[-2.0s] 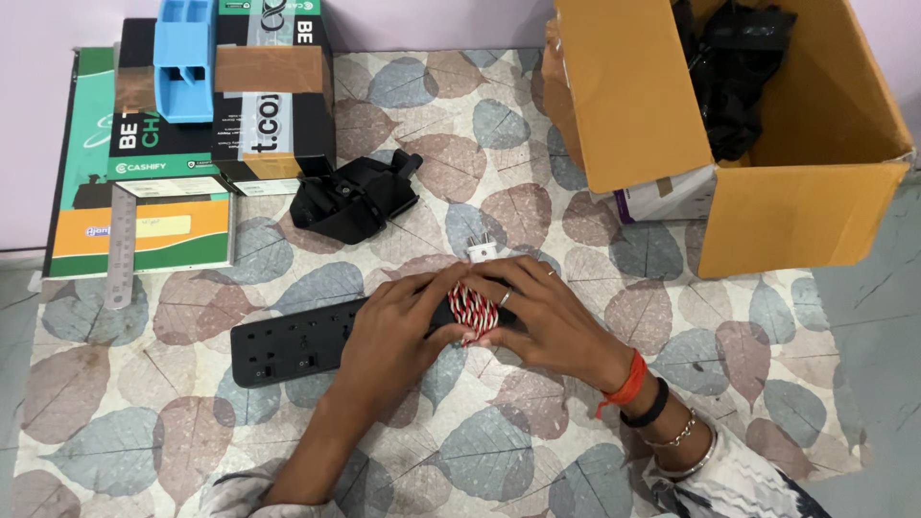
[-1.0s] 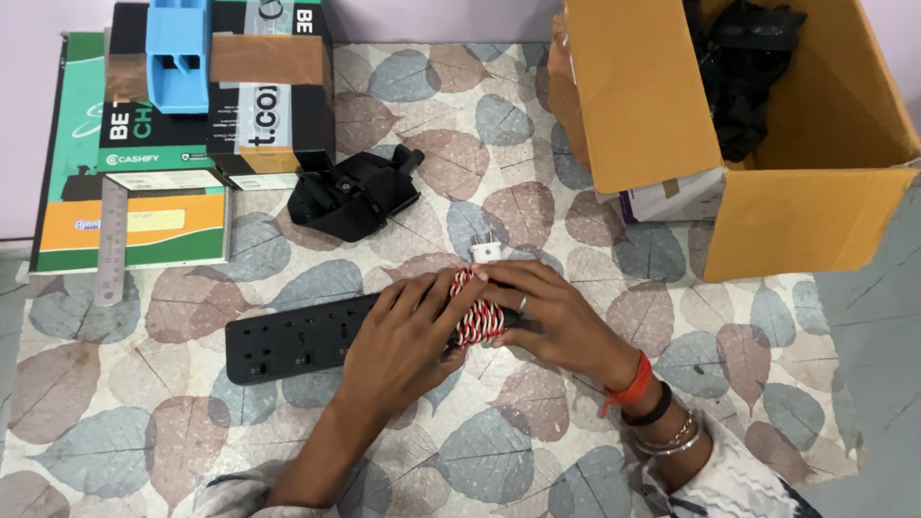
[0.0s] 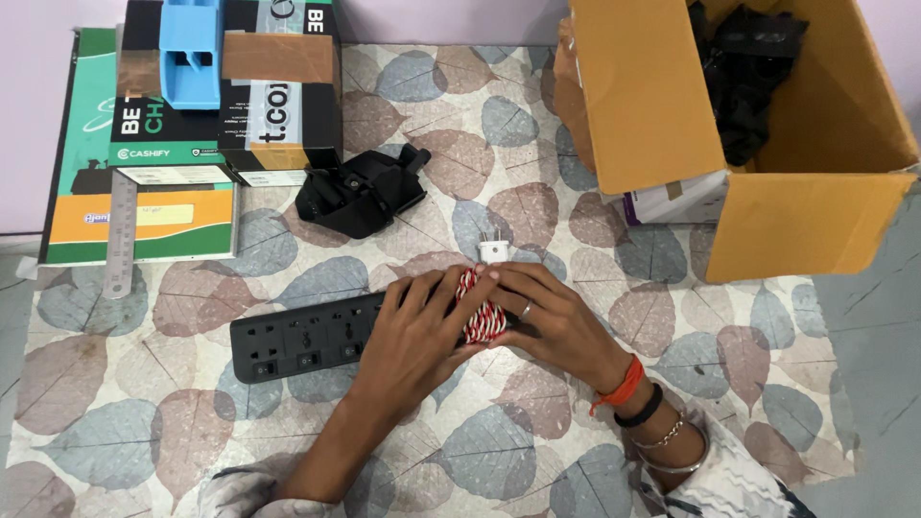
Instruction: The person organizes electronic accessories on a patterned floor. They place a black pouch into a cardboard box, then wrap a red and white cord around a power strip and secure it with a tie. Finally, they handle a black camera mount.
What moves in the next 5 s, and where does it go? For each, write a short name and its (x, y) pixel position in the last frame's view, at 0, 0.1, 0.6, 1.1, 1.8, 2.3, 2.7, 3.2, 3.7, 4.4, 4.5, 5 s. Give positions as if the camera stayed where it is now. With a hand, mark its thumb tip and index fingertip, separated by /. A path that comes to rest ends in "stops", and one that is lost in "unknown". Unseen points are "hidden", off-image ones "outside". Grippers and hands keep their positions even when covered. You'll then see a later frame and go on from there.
left hand: (486, 350)/(489, 270) (487, 350)/(480, 263) (485, 353)/(466, 258) (484, 355)/(470, 257) (462, 331)/(454, 279) (461, 319)/(463, 290) (457, 320)/(470, 290) (456, 324)/(478, 283) (443, 320)/(466, 287) (435, 320)/(458, 281) stops
right hand: (494, 345)/(485, 289) (493, 347)/(482, 284) (486, 327)/(476, 283) (470, 320)/(469, 283) (471, 318)/(467, 275) (481, 306)/(480, 267) (478, 300)/(476, 266) (501, 310)/(487, 264) (496, 311)/(484, 269) (490, 303)/(479, 270) (487, 289)/(473, 267) (473, 270)/(464, 262)

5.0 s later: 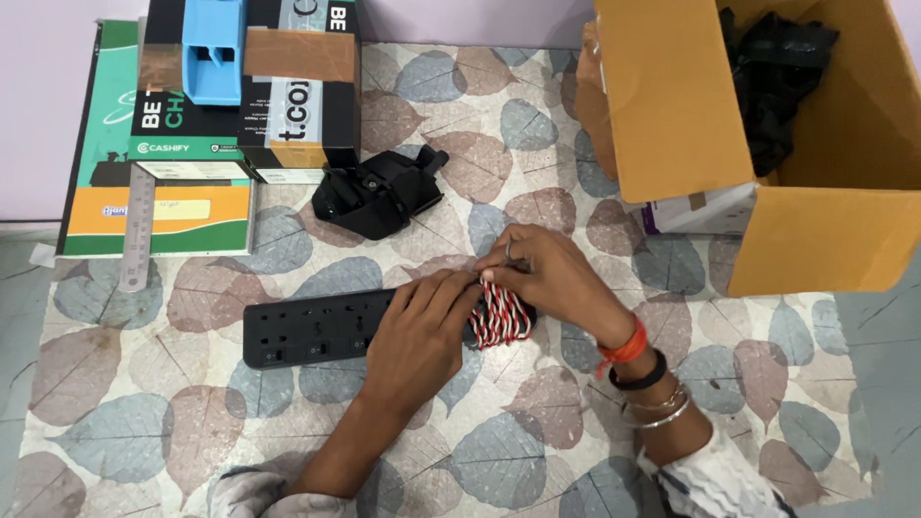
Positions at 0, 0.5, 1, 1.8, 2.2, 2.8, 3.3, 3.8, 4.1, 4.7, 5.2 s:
left hand: (453, 321)/(475, 285) (454, 320)/(477, 287) (455, 320)/(477, 291) (480, 321)/(482, 300) (487, 361)/(489, 302) (493, 362)/(510, 286) (510, 367)/(514, 286) (501, 372)/(500, 283) (503, 369)/(497, 279) (471, 329)/(469, 315) (489, 346)/(483, 306)
right hand: (489, 275)/(480, 267) (495, 276)/(479, 271) (493, 277)/(484, 271) (493, 277)/(477, 265) (547, 321)/(529, 286) (526, 340)/(515, 314) (528, 337)/(517, 313) (538, 346)/(508, 323) (527, 348)/(513, 321) (529, 349)/(530, 333) (507, 363)/(513, 335)

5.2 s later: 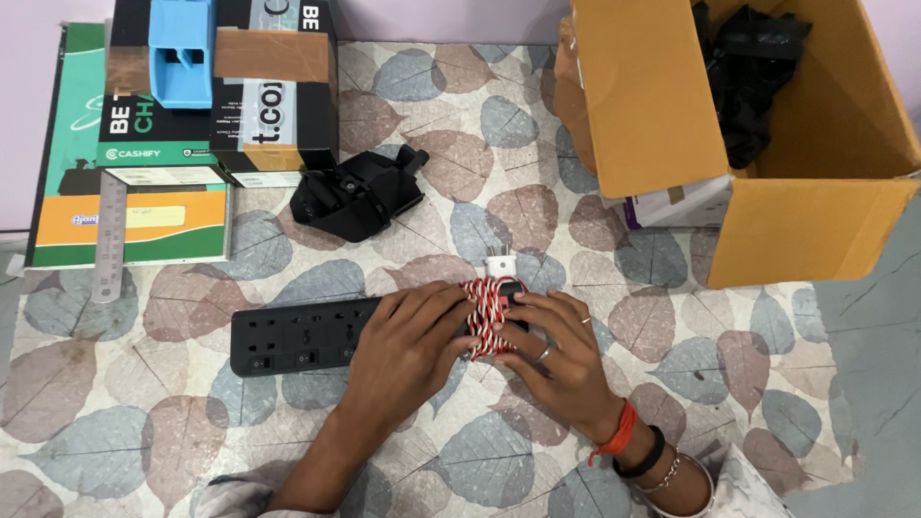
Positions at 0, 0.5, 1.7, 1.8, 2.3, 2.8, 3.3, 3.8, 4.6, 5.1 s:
black power strip with red and white cord: (380, 329) (378, 329) (383, 324) (383, 324) (383, 339) (368, 338) (359, 342) stops
left hand: (476, 343)/(467, 302) (485, 352)/(476, 303) (476, 369)/(477, 306) (479, 363)/(476, 305) (492, 370)/(490, 302) (482, 312)/(472, 280) (453, 290)/(439, 262) (454, 363)/(446, 278) (468, 355)/(447, 272) (469, 356)/(463, 280)
right hand: (495, 359)/(500, 330) (493, 359)/(495, 314) (496, 367)/(487, 301) (495, 364)/(487, 299) (500, 365)/(496, 298) (492, 303)/(489, 256) (464, 350)/(467, 260) (465, 337)/(481, 279) (491, 359)/(491, 332) (485, 331)/(476, 263)

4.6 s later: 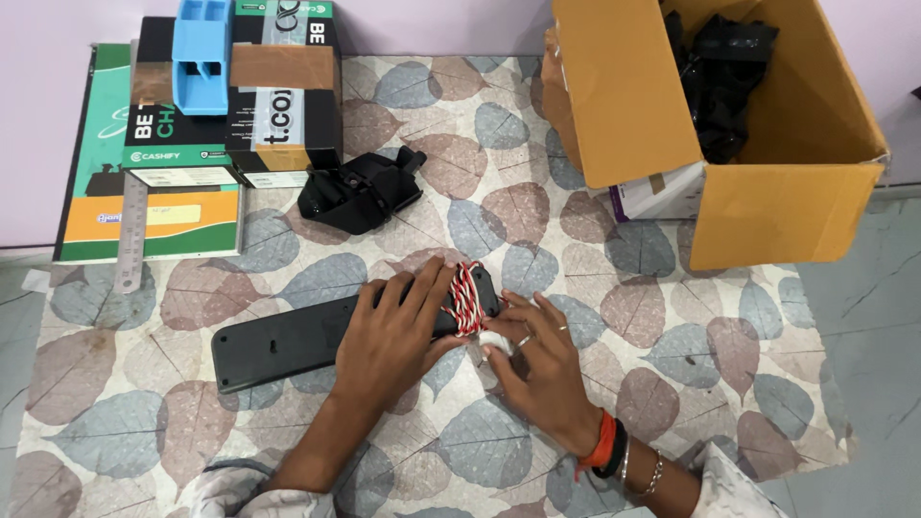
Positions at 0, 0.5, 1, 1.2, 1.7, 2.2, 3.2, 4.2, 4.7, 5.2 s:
black power strip with red and white cord: (357, 328) (359, 328) (356, 328) (356, 329) (358, 326) (361, 307) (359, 311) (362, 330) stops
left hand: (465, 345)/(445, 266) (466, 347)/(461, 273) (462, 348)/(445, 265) (463, 350)/(432, 278) (463, 351)/(447, 295) (455, 345)/(458, 278) (468, 353)/(455, 271) (475, 343)/(473, 281) (465, 335)/(463, 282) (473, 292)/(437, 280)
right hand: (487, 349)/(487, 322) (482, 322)/(473, 259) (468, 342)/(450, 255) (471, 346)/(458, 261) (471, 349)/(459, 263) (466, 346)/(464, 259) (465, 343)/(463, 260) (470, 350)/(468, 258) (493, 303)/(469, 273) (483, 314)/(478, 277)

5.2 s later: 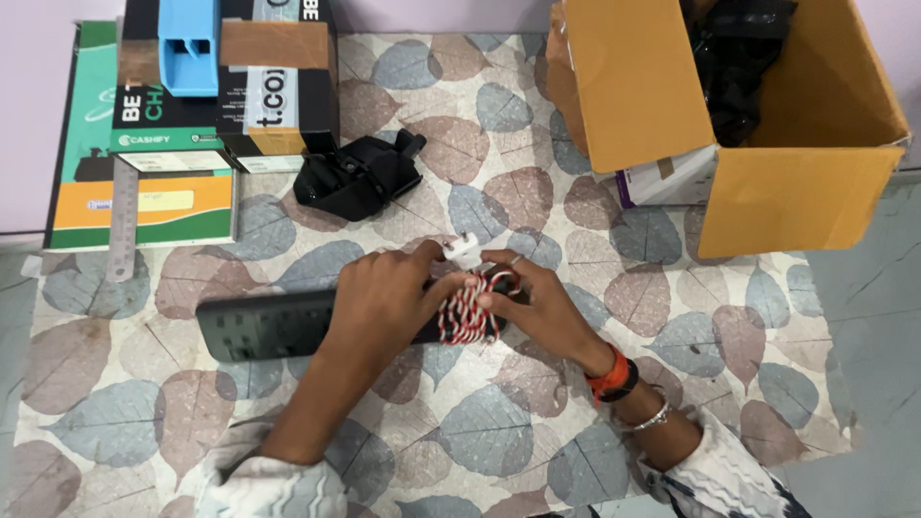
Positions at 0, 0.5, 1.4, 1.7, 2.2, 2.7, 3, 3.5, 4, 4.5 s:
black power strip with red and white cord: (357, 319) (359, 313) (435, 273) (441, 268) (438, 267) (458, 250) (456, 252) (457, 253) (463, 252) (464, 251)
left hand: (471, 277)/(434, 264) (441, 285)/(438, 267) (441, 305)/(453, 274) (438, 307)/(451, 284) (444, 308)/(457, 277) (387, 311)/(412, 280) (400, 302)/(406, 279) (381, 283)/(369, 252) (414, 287)/(387, 240) (374, 289)/(371, 232)
right hand: (482, 298)/(477, 260) (473, 296)/(474, 258) (506, 293)/(496, 274) (497, 304)/(491, 276) (490, 302)/(484, 275) (470, 303)/(457, 271) (456, 307)/(442, 269) (455, 297)/(447, 275) (474, 295)/(464, 249) (510, 275)/(525, 221)

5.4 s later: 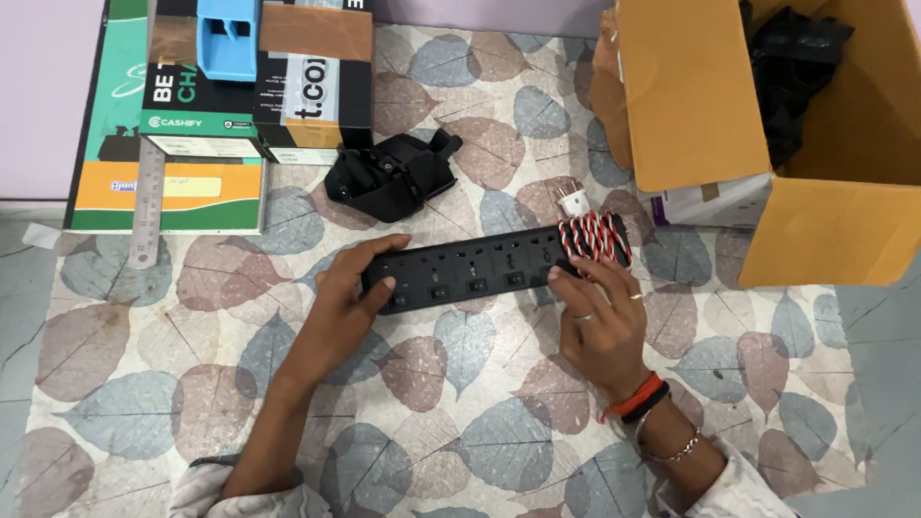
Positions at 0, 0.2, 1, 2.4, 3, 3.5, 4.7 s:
black power strip with red and white cord: (495, 265) (496, 266) (490, 268) (468, 270) stops
left hand: (391, 288)/(402, 240) (393, 288)/(403, 241) (404, 294)/(419, 266) (475, 343)/(493, 309) stops
right hand: (576, 298)/(555, 277) (572, 303)/(556, 284) (613, 285)/(612, 265) (565, 297)/(563, 277) (570, 297)/(564, 276) (588, 304)/(556, 273) (588, 291)/(567, 272)

